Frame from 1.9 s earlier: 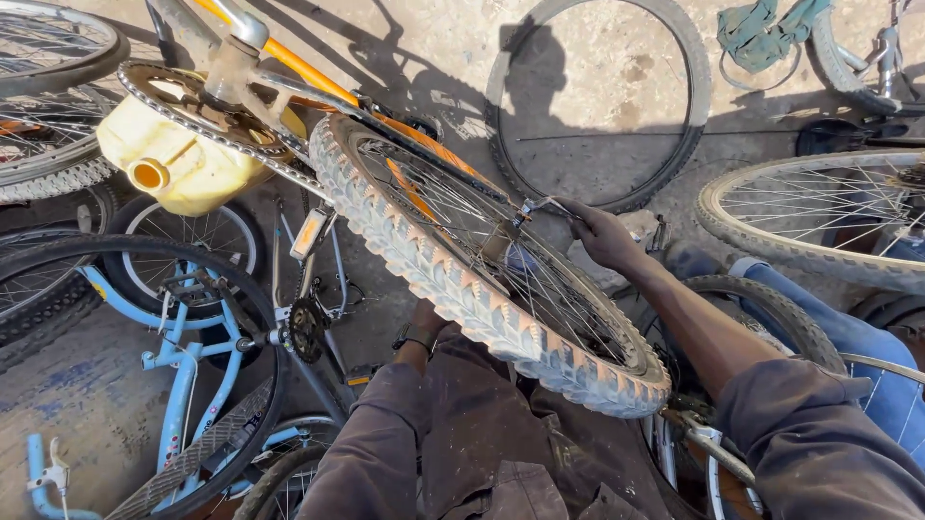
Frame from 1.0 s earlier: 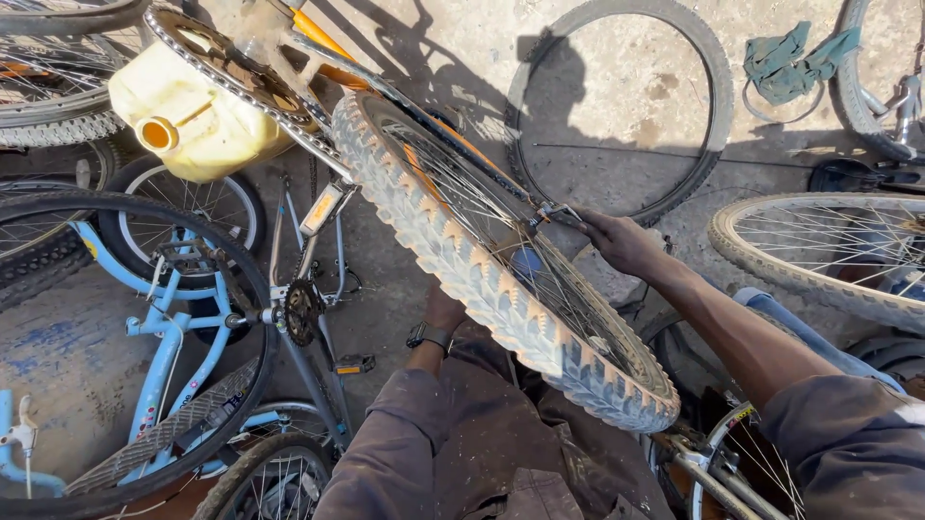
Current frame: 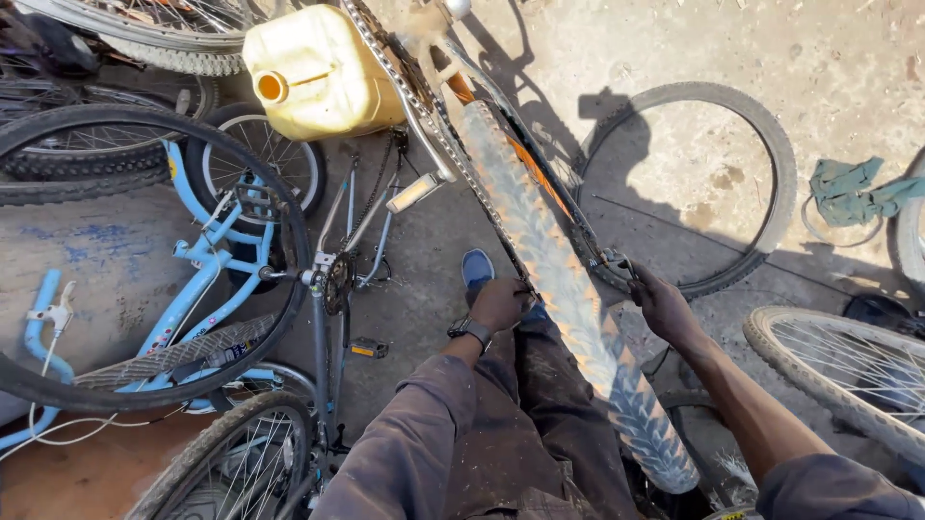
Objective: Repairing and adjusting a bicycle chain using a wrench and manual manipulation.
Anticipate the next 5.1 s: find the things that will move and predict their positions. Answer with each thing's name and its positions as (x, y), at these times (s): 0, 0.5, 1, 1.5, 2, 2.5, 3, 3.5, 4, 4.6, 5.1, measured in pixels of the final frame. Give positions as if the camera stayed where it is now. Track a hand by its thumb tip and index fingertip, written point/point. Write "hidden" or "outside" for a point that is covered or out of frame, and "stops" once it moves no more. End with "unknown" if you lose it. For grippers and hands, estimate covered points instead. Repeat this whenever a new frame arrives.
metal socket wrench: (636, 282) (635, 277) (628, 271) (628, 277) (632, 272) (629, 274) (657, 309) (634, 286) (664, 286) (626, 264) (649, 293)
orange bicycle's rear wheel with knobby tire: (571, 296) (574, 282) (578, 277) (578, 283) (574, 293) (584, 290) (576, 284) (581, 288) (581, 281) (548, 298) (556, 304)
left hand: (527, 294)/(523, 293) (467, 159)/(472, 157) (476, 163)/(479, 163) (475, 168)/(482, 166) (476, 176)/(477, 172) (478, 169)/(482, 176) (473, 169)/(476, 148) (491, 160)/(491, 160) (469, 173)/(477, 172) (437, 172)/(440, 180) (437, 183)/(445, 190)
right hand: (630, 284)/(624, 260) (629, 275)/(625, 252) (629, 279)/(623, 257) (634, 277)/(623, 263) (634, 263)/(621, 252) (627, 259)/(612, 257) (617, 254)/(610, 266) (613, 256)/(606, 257) (640, 247)/(628, 244) (609, 248)/(599, 239) (613, 256)/(606, 257)

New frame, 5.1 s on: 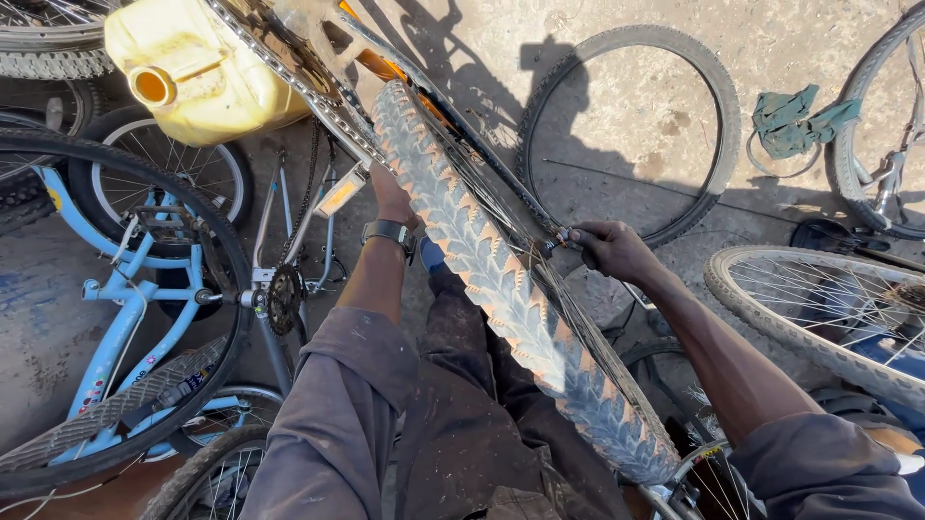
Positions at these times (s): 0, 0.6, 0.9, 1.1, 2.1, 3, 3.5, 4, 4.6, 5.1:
metal socket wrench: (613, 269) (614, 268) (618, 271) (614, 269) (616, 273) (619, 271) (632, 271) (669, 365) (735, 469) (655, 465)
orange bicycle's rear wheel with knobby tire: (520, 286) (527, 282) (541, 270) (542, 269) (549, 275) (538, 297) (543, 296) (544, 296) (562, 342) (545, 336)
left hand: (374, 175)/(385, 180) (390, 178)/(407, 179) (393, 167)/(409, 167) (417, 158)/(427, 157) (416, 156)/(428, 151) (477, 284)/(490, 259) (574, 391)/(567, 362) (560, 409)/(559, 381) (596, 468)/(565, 397) (590, 491)/(580, 447)
right hand: (571, 235)/(564, 236) (572, 233)/(571, 239) (573, 229)/(570, 239) (571, 232)/(567, 234) (572, 230)/(575, 237) (585, 245)/(574, 235) (619, 257)/(605, 227) (638, 350)/(654, 382) (721, 465)/(701, 452) (647, 454)/(646, 442)

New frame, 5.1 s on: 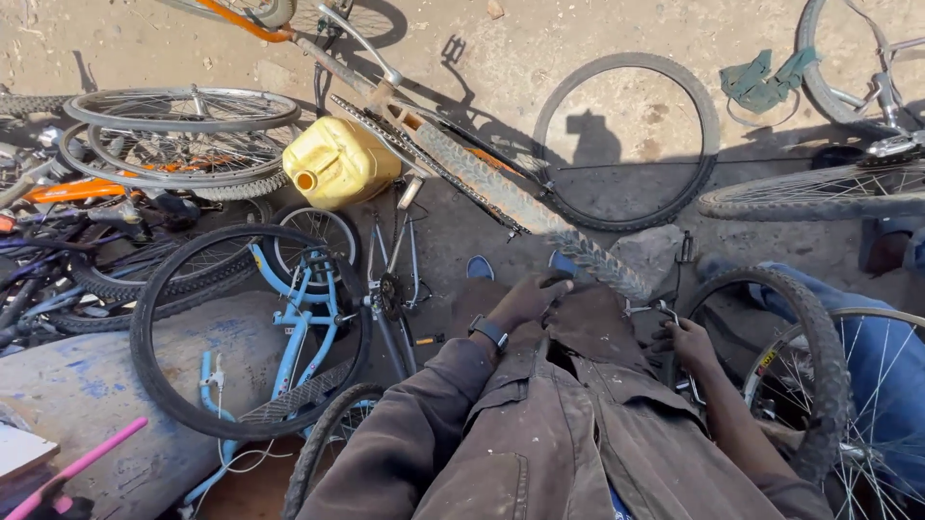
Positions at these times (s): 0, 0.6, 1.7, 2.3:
metal socket wrench: (678, 329) (628, 342) (497, 317) (478, 287)
left hand: (573, 279)/(572, 270) (448, 235)/(443, 222) (414, 125)/(451, 102) (418, 134)/(450, 120)
right hand: (667, 320)/(669, 316) (618, 321)/(624, 323) (514, 296)/(514, 297) (481, 275)/(477, 280)

